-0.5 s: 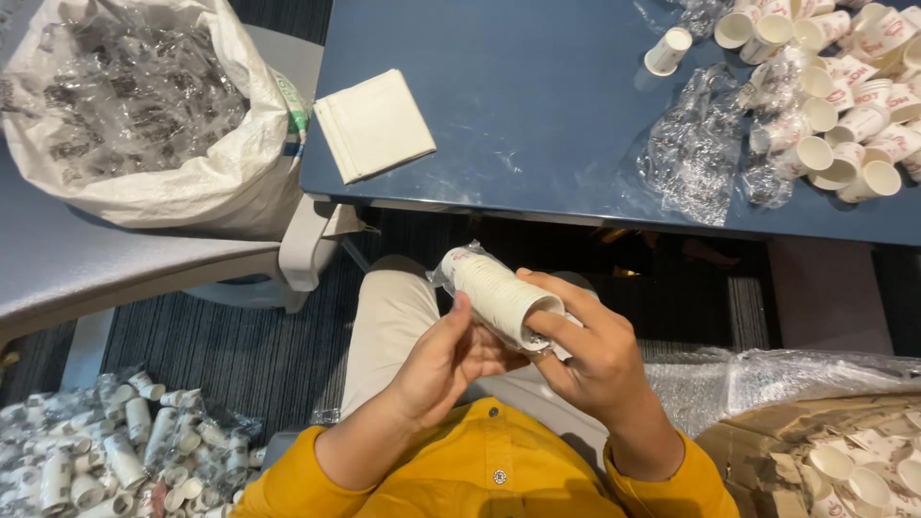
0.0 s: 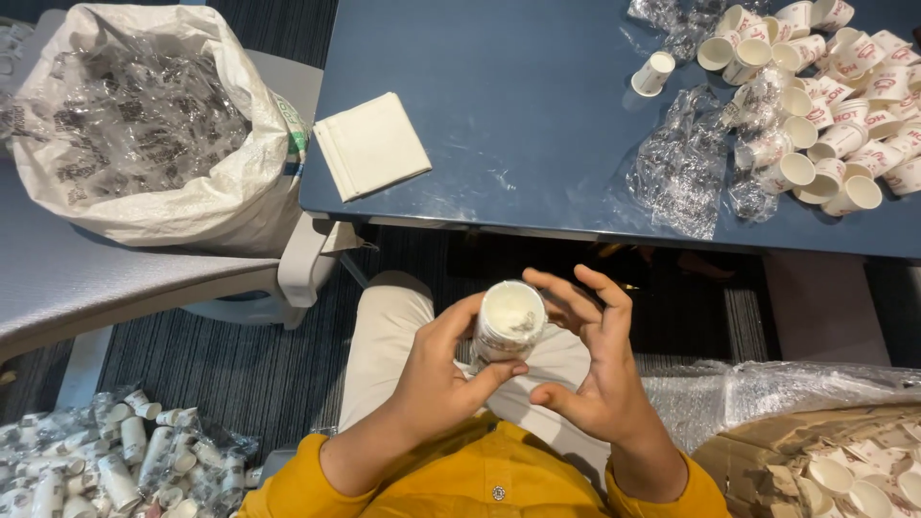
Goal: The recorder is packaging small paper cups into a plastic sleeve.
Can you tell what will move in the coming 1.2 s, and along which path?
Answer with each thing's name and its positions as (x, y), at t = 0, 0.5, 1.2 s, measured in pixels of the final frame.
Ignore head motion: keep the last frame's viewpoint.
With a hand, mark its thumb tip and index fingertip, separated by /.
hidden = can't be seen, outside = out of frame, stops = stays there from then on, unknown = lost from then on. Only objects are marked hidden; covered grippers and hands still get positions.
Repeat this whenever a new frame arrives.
stack of paper cups in plastic sleeve: (508, 324) (514, 277) (578, 87)
left hand: (522, 369)/(510, 304) (511, 270)/(480, 200) (509, 118)/(475, 84)
right hand: (515, 383)/(571, 279) (517, 342)/(534, 279) (561, 122)/(598, 86)

